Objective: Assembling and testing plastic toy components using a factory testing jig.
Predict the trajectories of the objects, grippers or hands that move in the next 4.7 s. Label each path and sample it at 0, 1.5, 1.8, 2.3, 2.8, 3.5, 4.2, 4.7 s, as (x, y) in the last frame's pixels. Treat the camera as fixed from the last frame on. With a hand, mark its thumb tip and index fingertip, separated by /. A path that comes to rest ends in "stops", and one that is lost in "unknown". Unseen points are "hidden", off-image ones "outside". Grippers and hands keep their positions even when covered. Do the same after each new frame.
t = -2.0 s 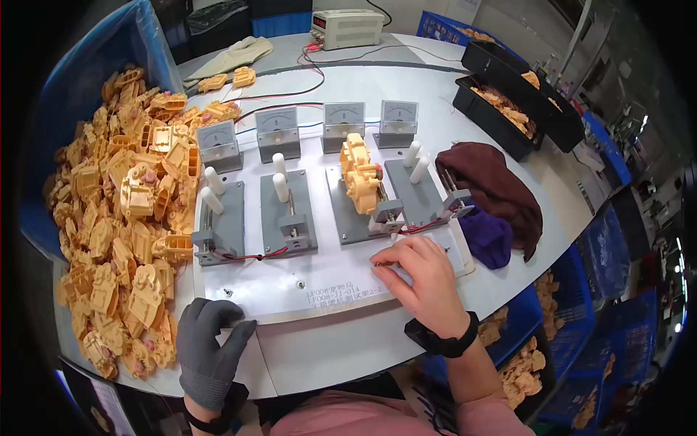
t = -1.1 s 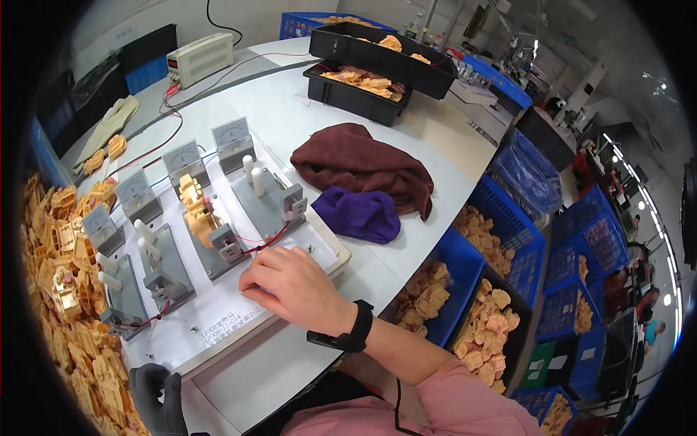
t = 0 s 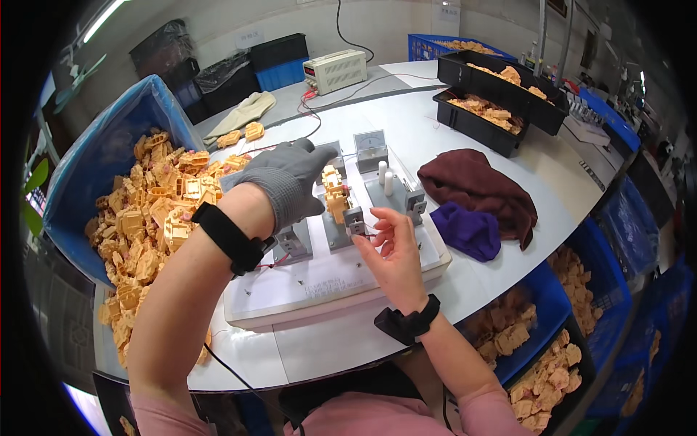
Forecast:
left hand: (315, 209)/(329, 157) (295, 235)/(289, 231) (296, 234)/(290, 229) unknown
right hand: (356, 242)/(370, 214) (360, 264)/(365, 260) stops

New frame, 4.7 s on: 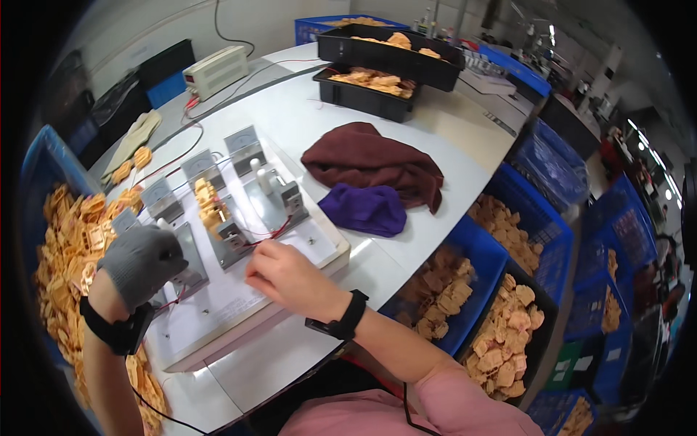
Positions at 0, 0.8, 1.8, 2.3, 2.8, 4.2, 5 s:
orange plastic toy gearbox: (210, 207) (210, 207) (210, 207) (210, 207) (210, 207) (210, 207) (117, 269)
grey sliding contact block: (232, 238) (232, 238) (232, 238) (232, 238) (232, 238) (232, 238) (251, 228)
left hand: (182, 264)/(175, 261) (182, 263)/(176, 259) (184, 264)/(179, 260) (184, 264)/(178, 259) (184, 264)/(179, 258) (205, 242)/(211, 194) (251, 220)/(244, 198)

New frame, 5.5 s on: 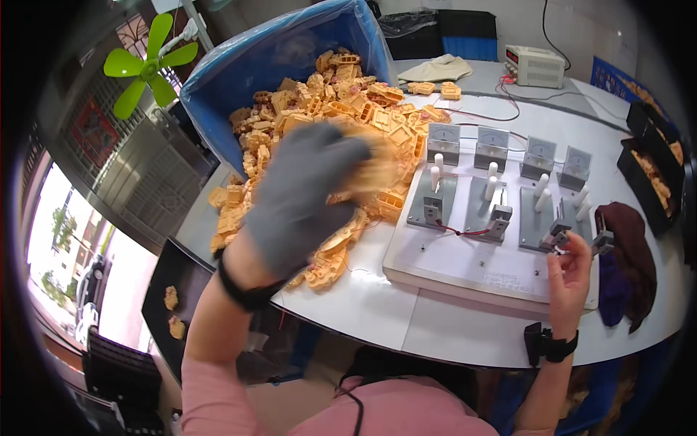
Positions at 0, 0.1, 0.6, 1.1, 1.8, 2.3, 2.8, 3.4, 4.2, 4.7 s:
orange plastic toy gearbox: (368, 166) (225, 220) (171, 322) stops
orange plastic toy gearbox: (344, 231) (344, 231) (344, 231) (334, 217) (343, 211) (353, 164) (414, 141) (433, 178) (434, 155) (405, 136)
grey sliding contact block: (432, 210) (432, 210) (432, 210) (432, 210) (432, 210) (419, 213) stops
left hand: (351, 200)/(362, 160) (228, 242)/(217, 216) (279, 249)/(270, 223) (343, 238)/(328, 192) (321, 200)/(337, 177) (329, 154)/(352, 155) (407, 144)/(399, 121) (431, 170)/(425, 141) (419, 162)/(435, 129) (400, 139)/(389, 106)
right hand: (549, 259)/(566, 232) (546, 260)/(563, 231) (557, 253)/(569, 228) (557, 256)/(570, 232) (419, 237)/(429, 211) (415, 236)/(421, 210) (404, 249)/(411, 225) (404, 249)/(413, 221) stops

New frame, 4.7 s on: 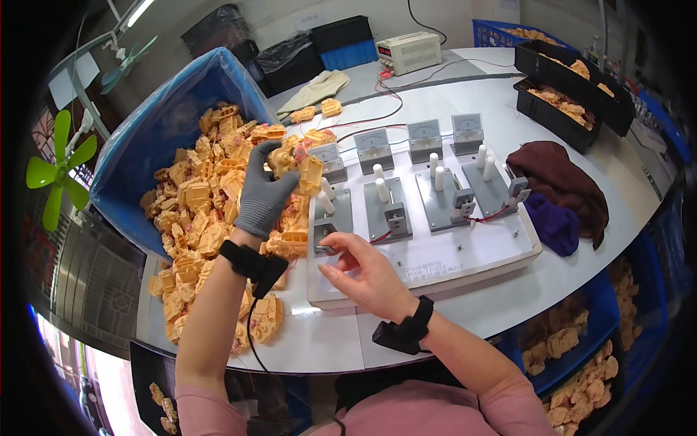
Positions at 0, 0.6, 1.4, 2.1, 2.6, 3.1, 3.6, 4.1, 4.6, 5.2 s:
orange plastic toy gearbox: (296, 166) (302, 163) (319, 190) (323, 197) stops
orange plastic toy gearbox: (265, 318) (265, 318) (265, 318) (265, 318) (267, 316) (284, 324) (288, 337) (337, 311) (319, 254) (369, 176)
left hand: (294, 171)/(276, 143) (305, 178)/(291, 137) (317, 194)/(315, 170) (285, 303)/(266, 266) (287, 347)/(260, 311) (288, 333)/(277, 314) (296, 341)/(285, 319) (319, 317)/(328, 291) (261, 246)/(309, 238) (362, 197)/(376, 165)
right hand: (324, 271)/(323, 242) (323, 272)/(322, 243) (325, 271)/(324, 242) (364, 284)/(360, 273) (377, 276)/(374, 270) (349, 323)/(341, 306) (319, 349)/(303, 319) (370, 329)/(362, 301) (397, 236)/(400, 213) (388, 253)/(390, 233)

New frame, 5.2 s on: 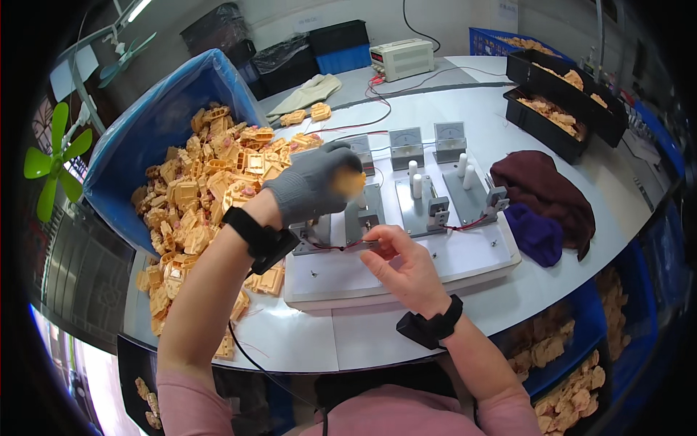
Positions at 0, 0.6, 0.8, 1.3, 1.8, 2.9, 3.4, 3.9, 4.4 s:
orange plastic toy gearbox: (347, 182) (359, 190) stops
orange plastic toy gearbox: (265, 279) (265, 279) (265, 279) (265, 279) (268, 275) (278, 316) (279, 315) (277, 324) (268, 306)
left hand: (341, 202)/(356, 171) (317, 239)/(337, 180) (273, 309)/(272, 258) (267, 314)/(264, 281) (287, 305)/(279, 271) (299, 347)/(289, 324) (300, 345)/(288, 324) (291, 347)/(275, 327) (217, 301)/(253, 279)
right hand: (362, 257)/(366, 238) (399, 273)/(399, 232) outside/(324, 422) outside/(256, 414) (388, 267)/(392, 258) (380, 191)/(383, 174) (357, 207)/(373, 190) (394, 254)/(390, 224) (473, 233)/(475, 210)

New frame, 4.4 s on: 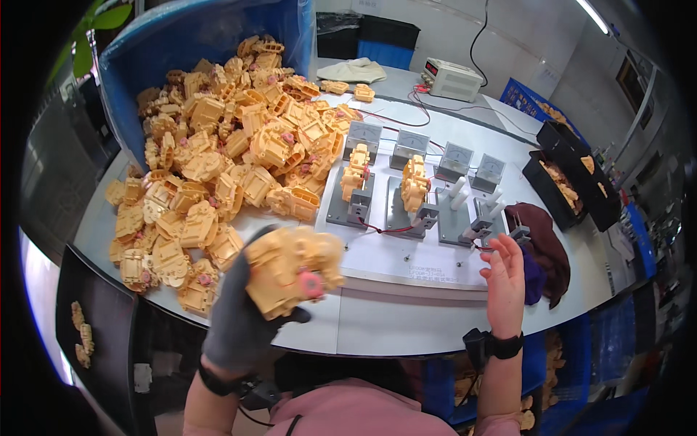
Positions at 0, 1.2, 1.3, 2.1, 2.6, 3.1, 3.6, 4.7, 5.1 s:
orange plastic toy gearbox: (294, 270) (456, 267) (449, 284) (439, 255) (452, 209) (454, 117) (475, 169) (465, 188) (462, 195)
left hand: (236, 249)/(277, 234) (422, 255)/(445, 268) (413, 257)/(451, 282) (421, 230)/(427, 220) (439, 184)/(434, 178) (440, 130)/(449, 103) (452, 162)/(467, 162) (449, 214)/(483, 192) (359, 326)/(377, 279)
right hand: (493, 254)/(496, 236) (472, 294)/(474, 254) (463, 305)/(477, 260) (464, 234)/(472, 215) (465, 241)/(474, 219) (462, 245)/(463, 233) (457, 250)/(464, 236) (472, 242)/(476, 230) (471, 242)/(475, 243)

